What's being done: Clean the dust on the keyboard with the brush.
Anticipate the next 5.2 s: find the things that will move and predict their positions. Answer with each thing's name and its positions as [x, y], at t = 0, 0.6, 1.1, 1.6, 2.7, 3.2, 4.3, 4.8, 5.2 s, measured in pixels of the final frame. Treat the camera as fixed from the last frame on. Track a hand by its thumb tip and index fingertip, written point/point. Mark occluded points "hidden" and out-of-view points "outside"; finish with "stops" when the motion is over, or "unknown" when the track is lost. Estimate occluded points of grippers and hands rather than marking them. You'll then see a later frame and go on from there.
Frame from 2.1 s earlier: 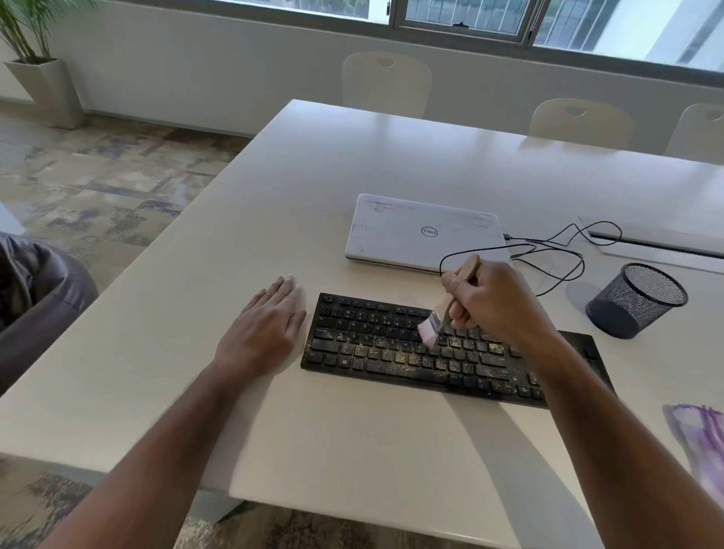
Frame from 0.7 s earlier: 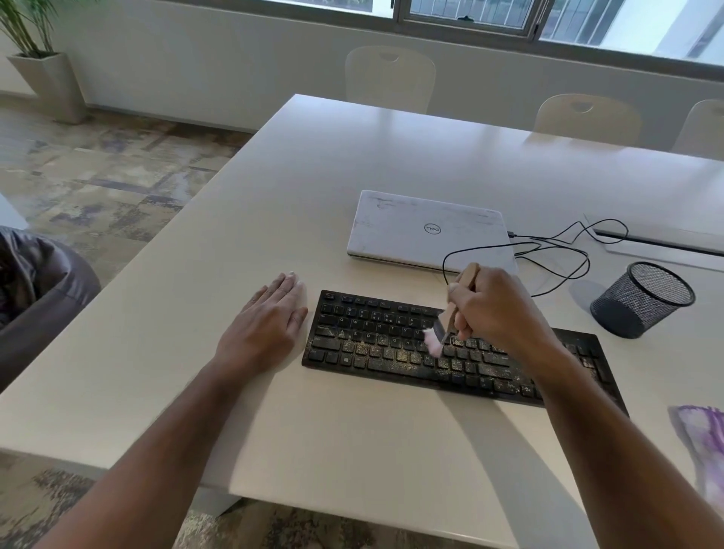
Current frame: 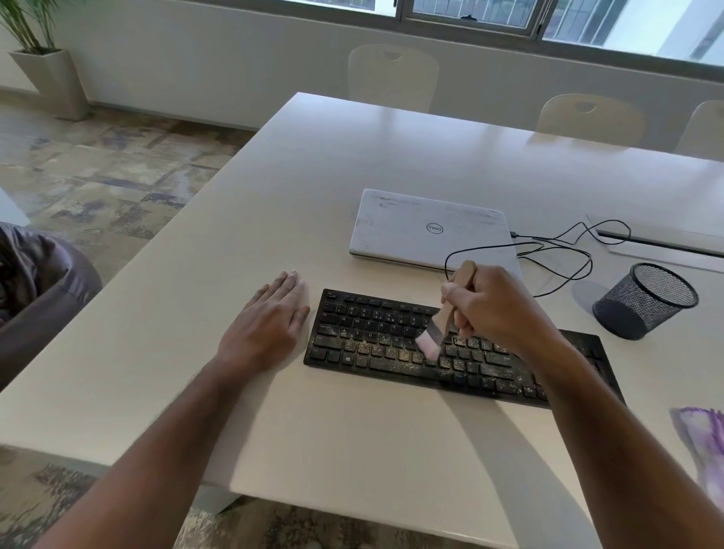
wooden-handled brush with pink bristles: [447, 312] [353, 282] [330, 275] [337, 295] [345, 285] [353, 293] [371, 284] [374, 292] [373, 301]
right hand: [446, 284]/[450, 301] [358, 266]/[356, 273] [329, 259]/[332, 273] [330, 282]/[341, 294] [342, 270]/[351, 286] [360, 273]/[362, 292] [366, 271]/[364, 289] [375, 277]/[373, 287] [379, 279]/[375, 300]

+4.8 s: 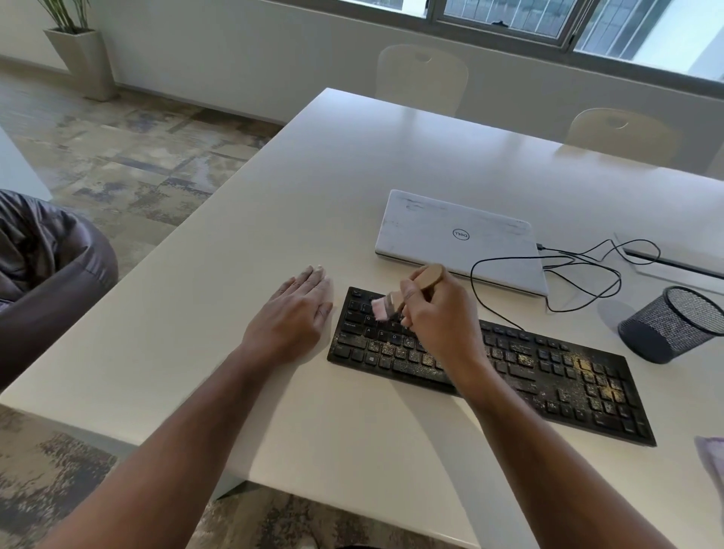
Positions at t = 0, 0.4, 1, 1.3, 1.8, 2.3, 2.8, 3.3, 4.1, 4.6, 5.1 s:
wooden-handled brush with pink bristles: [405, 294] [403, 303] [386, 301] [388, 310] [420, 314] [420, 309] [421, 302] [425, 314] [446, 307] [444, 306] [442, 315]
right hand: [406, 280]/[404, 289] [410, 282]/[405, 302] [389, 286]/[385, 298] [389, 310]/[391, 320] [417, 312]/[424, 326] [426, 289]/[422, 310] [424, 281]/[421, 300] [431, 289]/[431, 311] [443, 300]/[450, 316] [445, 287]/[445, 300] [447, 296]/[446, 317]

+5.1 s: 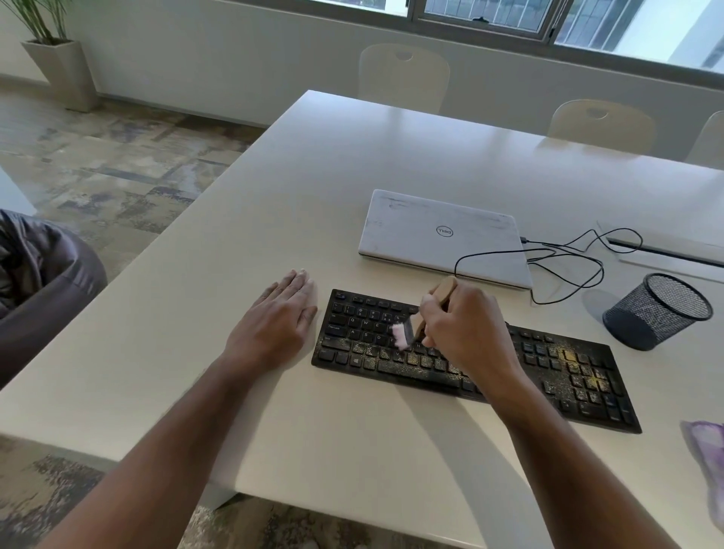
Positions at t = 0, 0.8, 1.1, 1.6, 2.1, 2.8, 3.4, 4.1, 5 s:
wooden-handled brush with pink bristles: [423, 314] [367, 312] [368, 315] [361, 307] [350, 296] [339, 307] [337, 309] [336, 302] [368, 287]
right hand: [427, 294]/[427, 315] [374, 288]/[374, 311] [373, 294]/[376, 314] [364, 287]/[364, 307] [353, 276]/[352, 294] [338, 290]/[343, 312] [336, 289]/[344, 314] [333, 296]/[348, 311] [368, 271]/[370, 290]

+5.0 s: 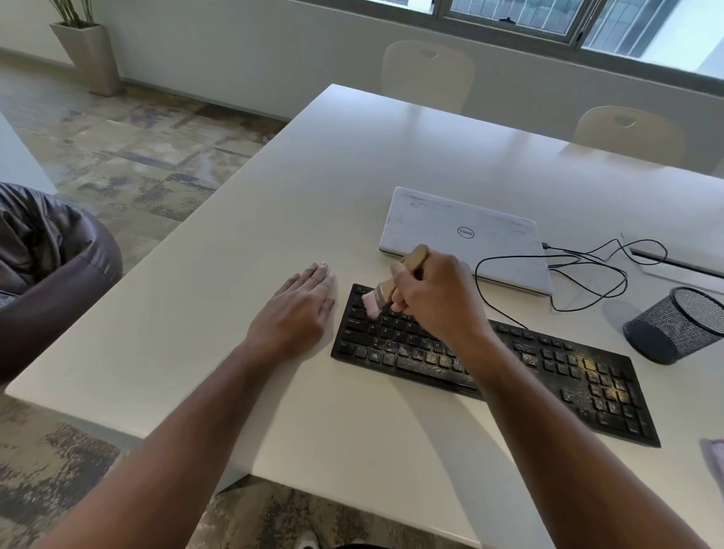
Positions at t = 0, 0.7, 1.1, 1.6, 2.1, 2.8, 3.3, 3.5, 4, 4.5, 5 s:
wooden-handled brush with pink bristles: [393, 283] [388, 306] [399, 300] [400, 309] [418, 297] [412, 300] [402, 312] [404, 320] [413, 314] [365, 306] [353, 321]
right hand: [394, 267]/[395, 286] [390, 285]/[394, 308] [401, 283]/[406, 308] [407, 284]/[409, 308] [420, 276]/[420, 303] [411, 285]/[413, 304] [401, 299]/[411, 319] [404, 314]/[417, 329] [414, 292]/[417, 315] [361, 298]/[373, 316] [350, 316]/[374, 332]

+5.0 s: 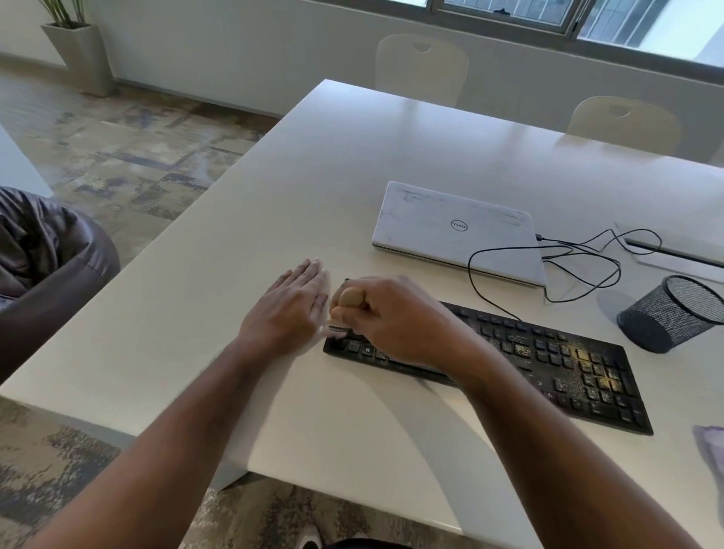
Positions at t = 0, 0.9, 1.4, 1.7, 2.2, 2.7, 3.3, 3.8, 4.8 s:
wooden-handled brush with pink bristles: [343, 315] [382, 323] [381, 309] [391, 310] [401, 310] [408, 315] [407, 329] [416, 315] [418, 318]
right hand: [339, 310]/[363, 325] [386, 295]/[393, 322] [376, 304]/[390, 321] [391, 289]/[401, 311] [401, 292]/[404, 316] [410, 292]/[411, 318] [404, 314]/[424, 332] [416, 300]/[425, 320] [420, 297]/[422, 322]

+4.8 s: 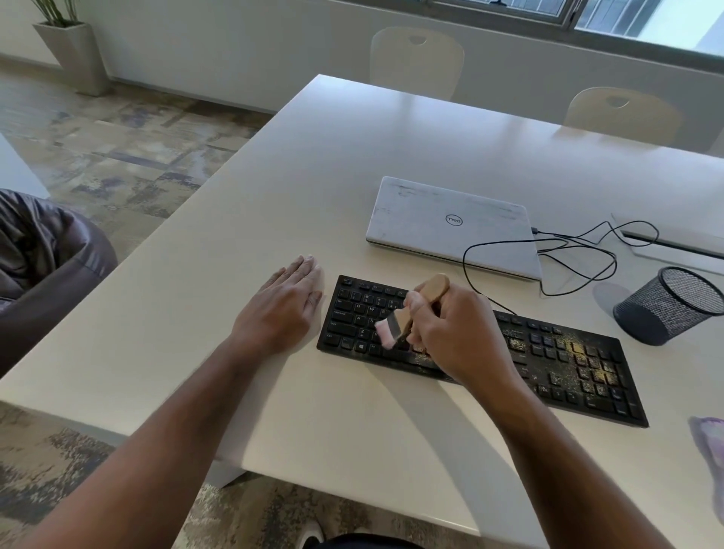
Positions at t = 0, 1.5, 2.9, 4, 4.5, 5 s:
wooden-handled brush with pink bristles: [411, 314] [358, 302] [335, 302] [388, 325] [347, 360] [352, 381]
right hand: [412, 293]/[415, 318] [356, 293]/[363, 312] [331, 292]/[345, 309] [390, 307]/[385, 322] [340, 355]/[339, 356] [361, 405]/[350, 382]

